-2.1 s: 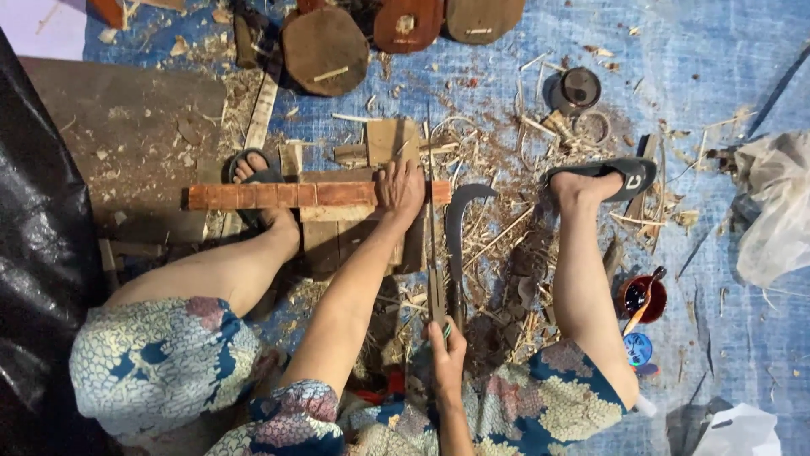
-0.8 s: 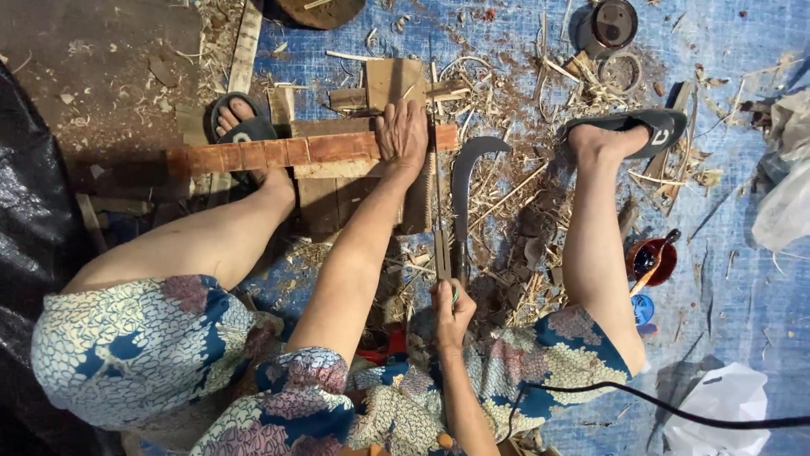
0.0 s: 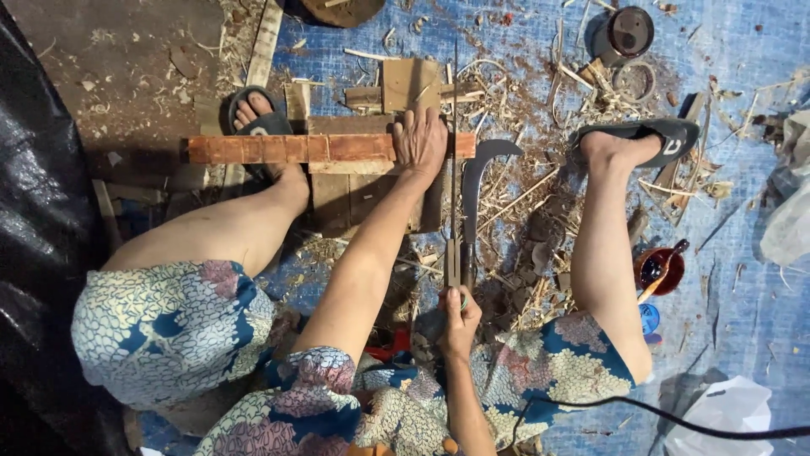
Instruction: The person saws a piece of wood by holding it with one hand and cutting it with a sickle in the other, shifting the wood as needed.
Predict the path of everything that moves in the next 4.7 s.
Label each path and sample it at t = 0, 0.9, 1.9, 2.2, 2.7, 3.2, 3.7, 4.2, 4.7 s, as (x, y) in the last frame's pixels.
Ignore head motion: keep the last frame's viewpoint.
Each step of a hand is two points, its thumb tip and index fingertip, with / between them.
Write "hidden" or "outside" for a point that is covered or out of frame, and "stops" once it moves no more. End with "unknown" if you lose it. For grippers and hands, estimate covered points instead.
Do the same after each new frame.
thin hand saw with wooden handle: (453, 184) (453, 172) (453, 153) (452, 175) (453, 156) (454, 132) (454, 122) stops
right hand: (452, 289)/(437, 299) (454, 277)/(440, 300) (457, 262)/(446, 287) (454, 276)/(442, 306) (453, 262)/(445, 280) (452, 238)/(441, 257) (455, 223)/(441, 246) (454, 223)/(441, 249) (450, 226)/(441, 254)

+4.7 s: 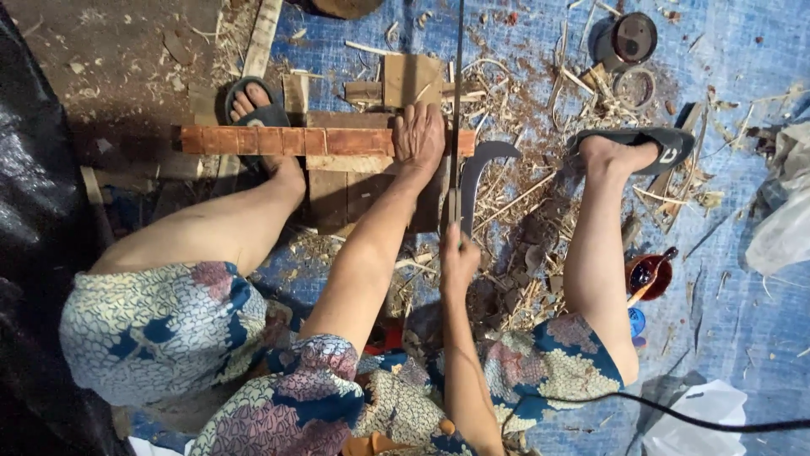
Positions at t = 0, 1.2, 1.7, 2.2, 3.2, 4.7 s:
long reddish wooden fretboard strip: (328, 141) (335, 143) (330, 159) (336, 152) (356, 197) (349, 159)
thin hand saw with wooden handle: (457, 123) (466, 201) (463, 211) (468, 198) (479, 270) (472, 216)
left hand: (439, 114)/(433, 122) (447, 147)/(447, 141) (458, 148)/(445, 133) (443, 164)/(441, 135) (376, 226)/(367, 190) (395, 165)/(383, 142)
right hand: (451, 226)/(441, 253) (456, 300)/(445, 317) (462, 304)/(446, 319) (459, 296)/(447, 311) (472, 339)/(464, 351) (459, 307)/(450, 324)

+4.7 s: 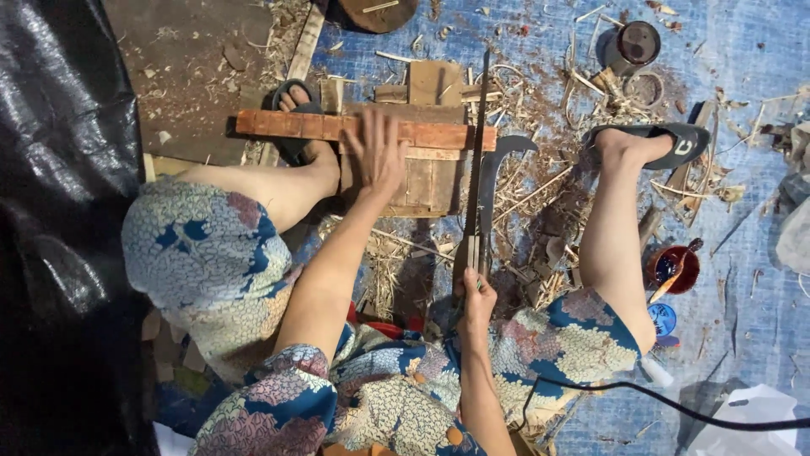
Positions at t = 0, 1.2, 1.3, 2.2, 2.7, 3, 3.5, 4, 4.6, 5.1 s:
thin hand saw with wooden handle: (478, 177) (469, 127) (471, 134) (471, 154) (475, 158) (466, 163) (466, 166) (466, 159) (469, 117) (468, 124)
left hand: (408, 138)/(397, 115) (457, 115)/(452, 117) (459, 114)/(454, 115) (442, 96)/(443, 98) (461, 131)/(456, 125) (458, 126)/(453, 126) (456, 120)/(451, 125) stops
right hand: (468, 266)/(459, 284) (468, 218)/(463, 230) (462, 230)/(456, 247) (466, 243)/(456, 262) (468, 247)/(456, 265) (456, 255)/(448, 273) (456, 258)/(448, 280) (461, 246)/(453, 268) (461, 210)/(454, 230) (459, 219)/(457, 238)

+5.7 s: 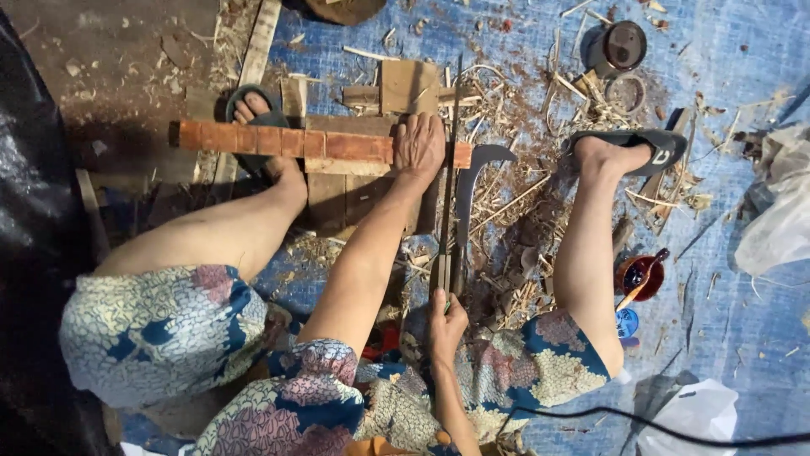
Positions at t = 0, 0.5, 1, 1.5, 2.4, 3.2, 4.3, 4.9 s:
long reddish wooden fretboard strip: (325, 144) (324, 149) (321, 143) (336, 149) (329, 161) (327, 154) (327, 150) (325, 147)
thin hand saw with wooden handle: (451, 190) (449, 194) (448, 190) (459, 195) (463, 207) (451, 196) (453, 143) (452, 153)
left hand: (439, 127)/(434, 134) (438, 124)/(432, 131) (441, 120)/(429, 125) (442, 160)/(440, 145) (438, 165)/(443, 155) (441, 133)/(432, 131) (437, 129)/(431, 131) (433, 123)/(429, 128)
right hand: (442, 289)/(430, 311) (444, 294)/(439, 311) (443, 292)/(440, 305) (456, 302)/(448, 320) (464, 305)/(451, 326) (445, 298)/(438, 320) (450, 245)/(445, 263) (443, 258)/(435, 279)

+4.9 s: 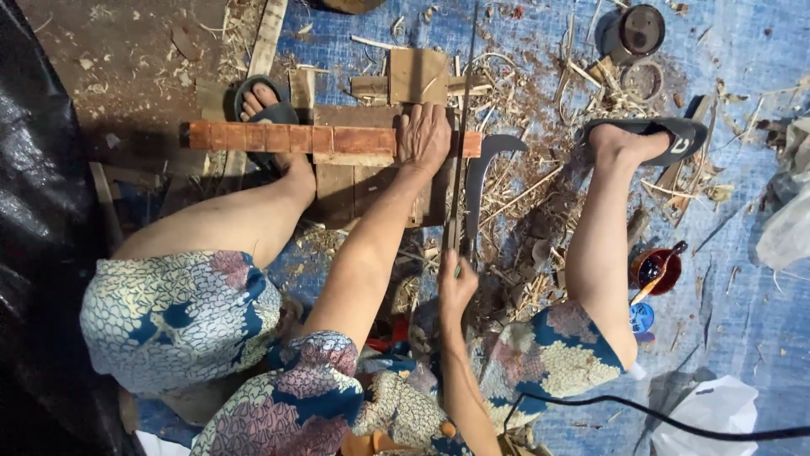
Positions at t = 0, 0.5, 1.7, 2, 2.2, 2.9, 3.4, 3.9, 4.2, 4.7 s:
thin hand saw with wooden handle: (462, 146) (461, 153) (464, 128) (463, 153) (463, 155) (462, 164) (467, 158) (460, 161) (461, 138) (462, 145)
left hand: (443, 115)/(440, 120) (444, 116)/(439, 121) (444, 117)/(439, 121) (443, 114)/(438, 119) (445, 114)/(437, 118) (445, 151)/(448, 128) (448, 151)/(450, 125) (448, 114)/(439, 117) stops
right hand: (451, 252)/(443, 272) (451, 258)/(441, 280) (458, 228)/(448, 249) (455, 256)/(445, 277) (456, 257)/(445, 278) (457, 258)/(448, 278) (461, 256)/(451, 279) (455, 265)/(448, 287) (457, 242)/(450, 265) (451, 253)/(447, 270)

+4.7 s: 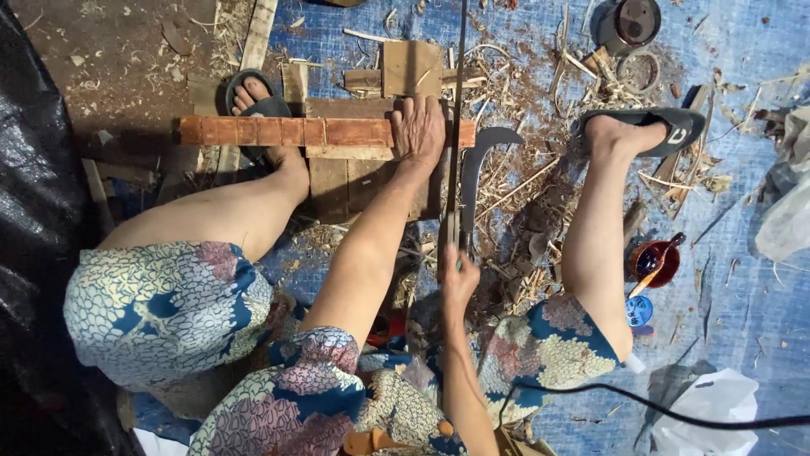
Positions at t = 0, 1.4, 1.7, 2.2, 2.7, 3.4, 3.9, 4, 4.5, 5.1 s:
long reddish wooden fretboard strip: (328, 132) (324, 140) (319, 147) (320, 138) (323, 138) (327, 137) stops
thin hand saw with wooden handle: (457, 139) (450, 188) (452, 188) (449, 185) (448, 190) (456, 193) (459, 185) (460, 185) (462, 183) (455, 191)
left hand: (440, 106)/(432, 115) (437, 116)/(430, 121) (433, 114)/(425, 117) (438, 115)/(432, 115) (441, 112)/(432, 118) (440, 144)/(437, 125) (436, 145)/(437, 132) (435, 144)/(437, 132) (442, 141)/(440, 135) (439, 121)/(439, 118)
right hand: (449, 248)/(444, 266) (445, 269)/(436, 281) (454, 269)/(446, 285) (444, 282)/(457, 274) (440, 288)/(450, 274) (450, 282)/(437, 288) (455, 280)/(443, 298) (456, 282)/(443, 301) (454, 281)/(440, 293) (447, 277)/(439, 288)

